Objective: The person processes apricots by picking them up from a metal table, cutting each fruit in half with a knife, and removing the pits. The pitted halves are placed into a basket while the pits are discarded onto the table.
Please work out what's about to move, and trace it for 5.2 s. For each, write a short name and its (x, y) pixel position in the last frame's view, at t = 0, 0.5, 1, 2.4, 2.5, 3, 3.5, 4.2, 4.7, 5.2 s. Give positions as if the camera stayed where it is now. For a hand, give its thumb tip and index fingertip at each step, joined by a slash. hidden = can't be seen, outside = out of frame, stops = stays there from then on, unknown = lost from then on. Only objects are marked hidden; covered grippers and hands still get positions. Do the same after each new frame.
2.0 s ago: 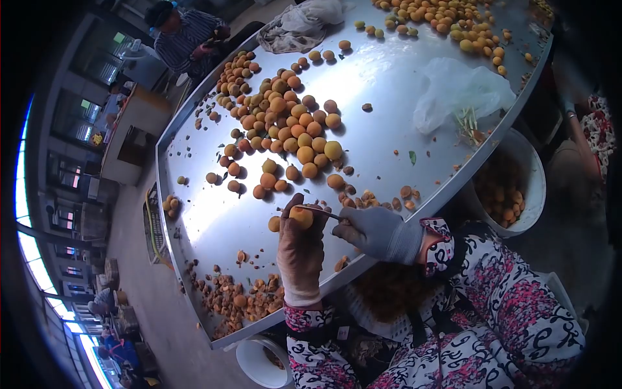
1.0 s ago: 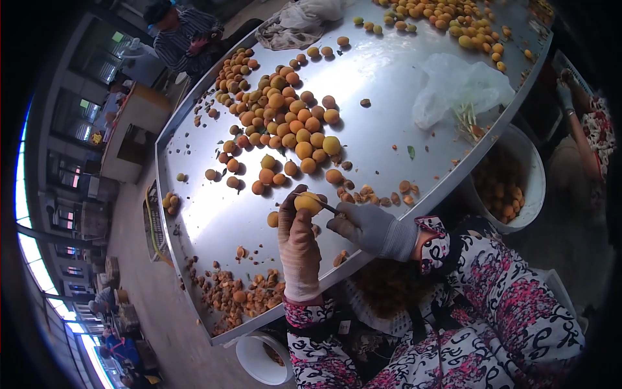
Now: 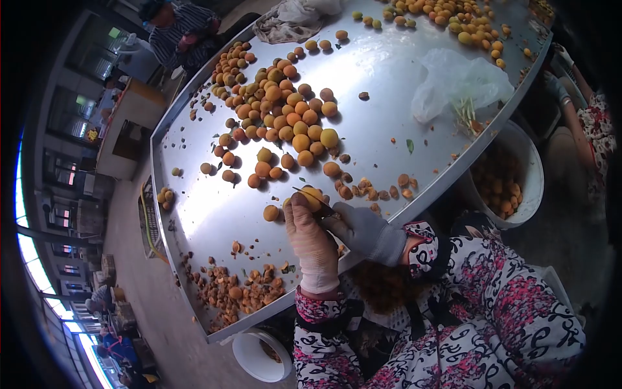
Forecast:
curved knife with red handle: (326, 205) (328, 207) (348, 155) (388, 119) (391, 118) (342, 183) (391, 130) (362, 144) (309, 269) (321, 216)
yellow-orange apricot: (310, 198) (312, 198) (352, 203) (353, 209) (354, 211) (354, 217) (355, 223) (360, 220) hidden hidden
left hand: (294, 198)/(307, 192) (299, 196)/(310, 194) (360, 203)/(345, 186) (337, 201)/(354, 190) (336, 199)/(354, 192) (364, 204)/(365, 190) (344, 201)/(356, 212) (347, 197)/(357, 196) (335, 205)/(354, 200) (306, 193)/(329, 183)
right hand: (326, 221)/(329, 211) (328, 219)/(335, 224) (337, 173)/(344, 179) (361, 131)/(366, 156) (359, 126)/(366, 152) (333, 188)/(326, 184) (372, 120)/(382, 153) (333, 149)/(329, 166) (311, 255)/(319, 240) (332, 216)/(333, 199)

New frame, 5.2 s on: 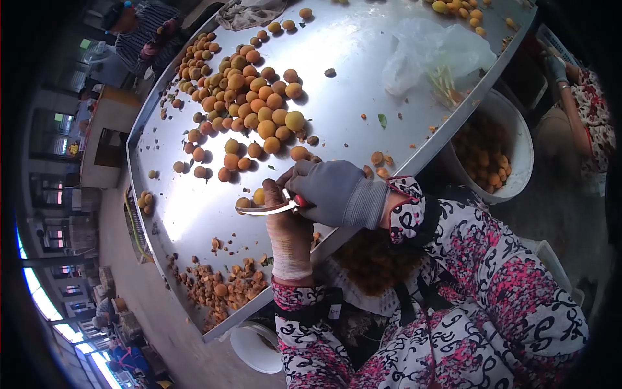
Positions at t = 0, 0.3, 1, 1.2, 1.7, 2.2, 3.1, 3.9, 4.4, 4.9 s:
curved knife with red handle: (286, 206) (285, 231) (310, 128) (306, 141) (302, 160) (305, 155) (297, 164) (292, 184) (298, 172) (293, 201)
orange apricot: (243, 204) (243, 204) (243, 204) (241, 205) (292, 192) (293, 191) (283, 203) (292, 215) (252, 200) (260, 196)
left hand: (268, 184)/(294, 169) (279, 193)/(290, 179) (272, 203)/(260, 188) (251, 210)/(239, 194) (284, 192)/(288, 173) (303, 201)/(292, 174) (294, 214)/(283, 183) (292, 209)/(303, 206) (259, 202)/(252, 182) (250, 200)/(271, 176)
right hand: (298, 206)/(297, 187) (305, 218)/(297, 200) (311, 146)/(318, 140) (305, 158)/(314, 151) (298, 178)/(306, 178) (296, 184)/(305, 176) (300, 183)/(306, 185) (296, 200)/(308, 194) (307, 193)/(309, 179) (293, 218)/(299, 206)

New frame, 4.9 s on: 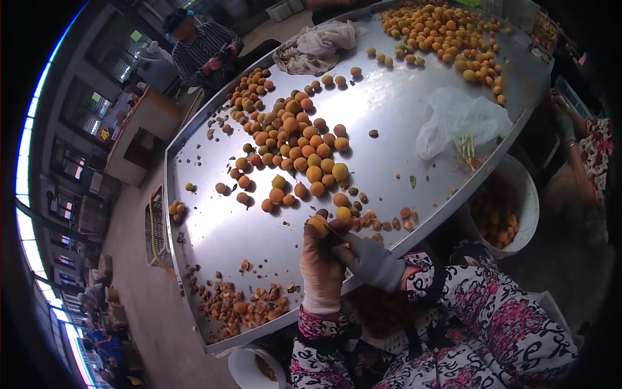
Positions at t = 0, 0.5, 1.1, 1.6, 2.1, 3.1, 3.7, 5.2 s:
curved knife with red handle: (337, 236) (340, 232) (335, 234) (338, 234) (342, 227) (363, 195) (359, 198) (371, 188)
orange apricot: (317, 227) (319, 223) (314, 229) (328, 226) (324, 225) (326, 227) (358, 224) (370, 247)
left hand: (307, 228)/(324, 213) (312, 224)/(321, 211) (307, 224)/(312, 214) (315, 222)/(328, 218) (320, 226)/(321, 215) (327, 225)/(324, 212) (354, 228)/(352, 213) (371, 236)/(369, 227)
right hand: (336, 249)/(340, 242) (336, 245)/(340, 238) (335, 249)/(343, 245) (333, 243)/(334, 241) (341, 239)/(352, 235) (352, 212)/(357, 223) (349, 204)/(353, 204) (348, 207)/(345, 205)

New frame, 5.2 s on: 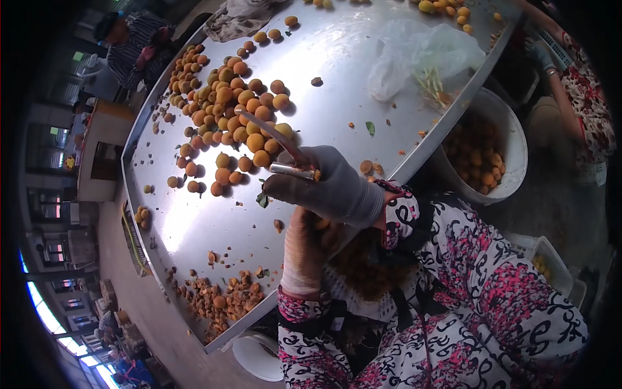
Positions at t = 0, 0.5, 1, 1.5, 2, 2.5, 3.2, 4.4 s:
curved knife with red handle: (294, 156) (300, 138) (330, 106) (288, 162) (272, 199) (302, 160) (304, 152) (285, 215)
orange apricot: (322, 223) (317, 216) (312, 217) (303, 221) (294, 224) (285, 228) hidden hidden
yellow apricot: (293, 182) (293, 182) (293, 182) (293, 182) (293, 182) (293, 182) (297, 187) (253, 211)
left hand: (322, 207)/(321, 194) (319, 208)/(324, 200) (288, 194)/(316, 205) (298, 196)/(316, 198) (274, 195)/(296, 186) (276, 210)/(296, 204) (301, 205)/(292, 182) (240, 216)/(270, 191)
right hand: (263, 191)/(267, 185) (263, 154)/(268, 170) (306, 107)/(322, 147) (256, 196)/(264, 190) (277, 208)/(289, 193) (297, 181)/(310, 169) (294, 167)/(305, 155) (283, 231)/(285, 216)

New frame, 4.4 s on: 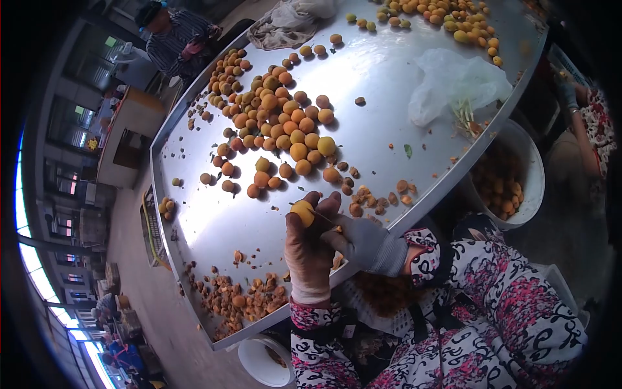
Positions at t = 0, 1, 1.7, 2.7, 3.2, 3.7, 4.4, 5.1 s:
curved knife with red handle: (328, 222) (320, 213) (326, 218) (326, 213) (332, 188) (337, 164) (328, 177) (322, 216)
yellow apricot: (302, 214) (314, 207) (309, 210) (308, 203) (331, 207) (355, 210) hidden hidden
left hand: (292, 216)/(320, 197) (294, 207)/(320, 204) (290, 209)/(312, 201) (298, 207)/(312, 196) (310, 205)/(330, 204) (355, 211)/(336, 193) (314, 199)/(334, 190) (359, 214)/(348, 199)
right hand: (327, 236)/(328, 222) (323, 231)/(323, 221) (325, 230)/(325, 212) (331, 225)/(336, 212) (343, 237)/(334, 230) (328, 180)/(332, 188) (321, 185)/(335, 181) (324, 213)/(343, 206)

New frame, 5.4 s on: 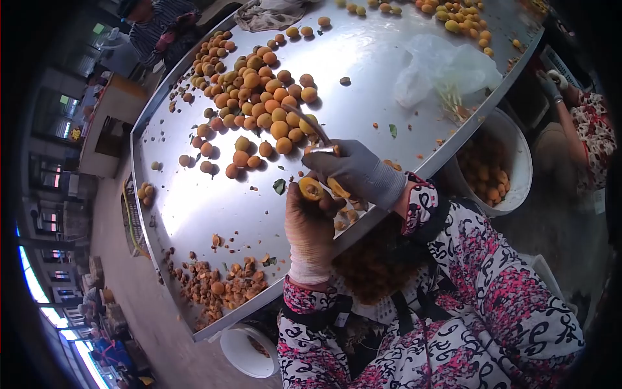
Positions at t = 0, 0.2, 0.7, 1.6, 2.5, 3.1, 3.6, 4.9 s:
curved knife with red handle: (323, 138) (314, 211) (365, 96) (373, 102) (296, 190) (320, 154) (347, 120) (341, 132)
yellow apricot: (311, 189) (301, 197) (329, 197) (329, 201) (319, 211) (312, 217) (370, 254) hidden
orange apricot: (311, 150) (311, 150) (311, 150) (311, 150) (311, 150) (311, 150) (311, 150) (313, 168)
left hand: (299, 184)/(315, 179) (279, 190)/(306, 182) (308, 183)/(329, 181) (316, 185)/(333, 181) (295, 185)/(315, 177) (305, 199)/(319, 200) (383, 263)/(382, 241) (311, 178)/(309, 159)
right hand: (306, 158)/(307, 165) (317, 239)/(320, 224) (332, 98)/(340, 129) (349, 100)/(358, 130) (311, 203)/(315, 186) (331, 170)/(330, 159) (348, 140)/(354, 136) (342, 149)/(347, 146)

